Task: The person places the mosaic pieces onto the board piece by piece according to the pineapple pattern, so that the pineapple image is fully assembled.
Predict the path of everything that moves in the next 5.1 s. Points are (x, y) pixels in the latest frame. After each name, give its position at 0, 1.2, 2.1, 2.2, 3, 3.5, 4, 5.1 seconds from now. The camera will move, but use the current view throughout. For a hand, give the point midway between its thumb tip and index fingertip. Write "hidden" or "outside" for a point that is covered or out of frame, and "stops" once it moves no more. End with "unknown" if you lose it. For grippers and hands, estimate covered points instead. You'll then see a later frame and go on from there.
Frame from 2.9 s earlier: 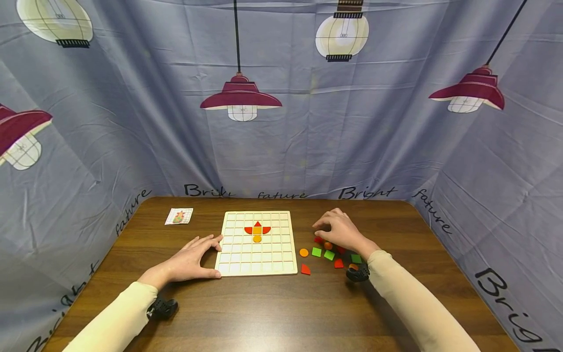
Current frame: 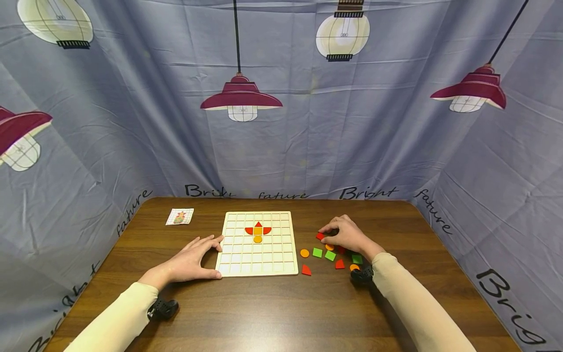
red quarter-circle mosaic piece: (320, 237) (271, 237) (266, 238) stops
right hand: (326, 239) (278, 238) (274, 240) (274, 240) (327, 233) (347, 250) (346, 247) (347, 245)

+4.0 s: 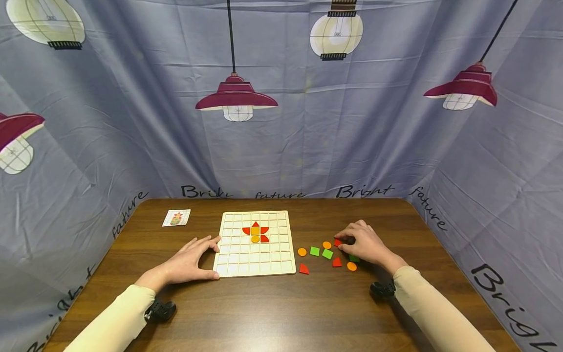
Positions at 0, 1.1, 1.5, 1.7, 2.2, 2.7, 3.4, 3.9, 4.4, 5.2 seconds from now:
red quarter-circle mosaic piece: (338, 242) (336, 240) (336, 240) (337, 241) (325, 232) (263, 233) (244, 239) stops
right hand: (343, 244) (344, 243) (345, 243) (345, 243) (333, 235) (272, 236) (253, 241) (252, 241) (268, 229) (331, 250)

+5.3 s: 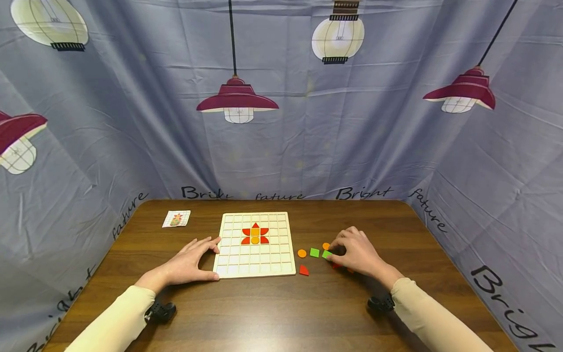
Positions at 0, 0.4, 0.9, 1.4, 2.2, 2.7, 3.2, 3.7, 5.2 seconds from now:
green square mosaic piece: (326, 255) (326, 256) (325, 258) (324, 258) (322, 251) (274, 245) (258, 248) stops
right hand: (333, 255) (334, 259) (333, 261) (333, 261) (331, 254) (283, 247) (267, 249) (263, 249) (329, 245)

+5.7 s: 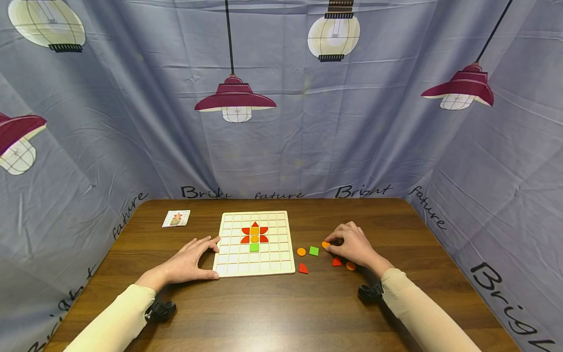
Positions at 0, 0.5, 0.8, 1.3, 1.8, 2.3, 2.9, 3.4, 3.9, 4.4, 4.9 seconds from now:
orange round mosaic piece: (325, 244) (325, 245) (325, 245) (300, 238) (266, 246) stops
right hand: (330, 247) (330, 248) (331, 247) (305, 241) (272, 247) (269, 248) (283, 236) (303, 235) (306, 249) stops

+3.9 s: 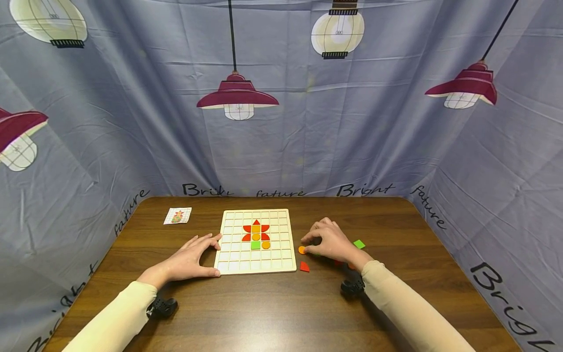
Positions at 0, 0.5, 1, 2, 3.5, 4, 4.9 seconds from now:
orange round mosaic piece: (302, 249) (302, 249) (302, 250) (287, 237) (244, 245) stops
right hand: (308, 248) (307, 252) (307, 252) (294, 240) (249, 245) (252, 243) (339, 240)

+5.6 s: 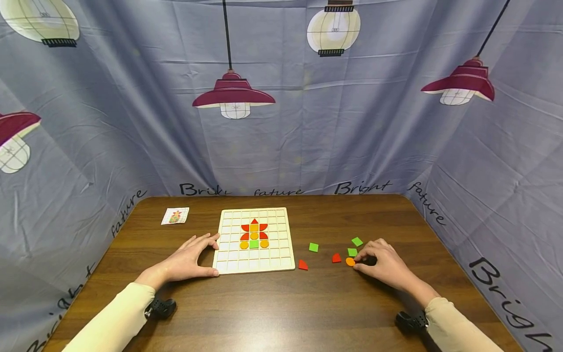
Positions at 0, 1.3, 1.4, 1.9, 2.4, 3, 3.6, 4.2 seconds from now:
orange round mosaic piece: (350, 261) (348, 264) (347, 262) (312, 244) (265, 249) (255, 253) stops
right hand: (360, 266) (356, 266) (354, 263) (319, 246) (271, 251) (261, 255) (260, 254) (291, 231)

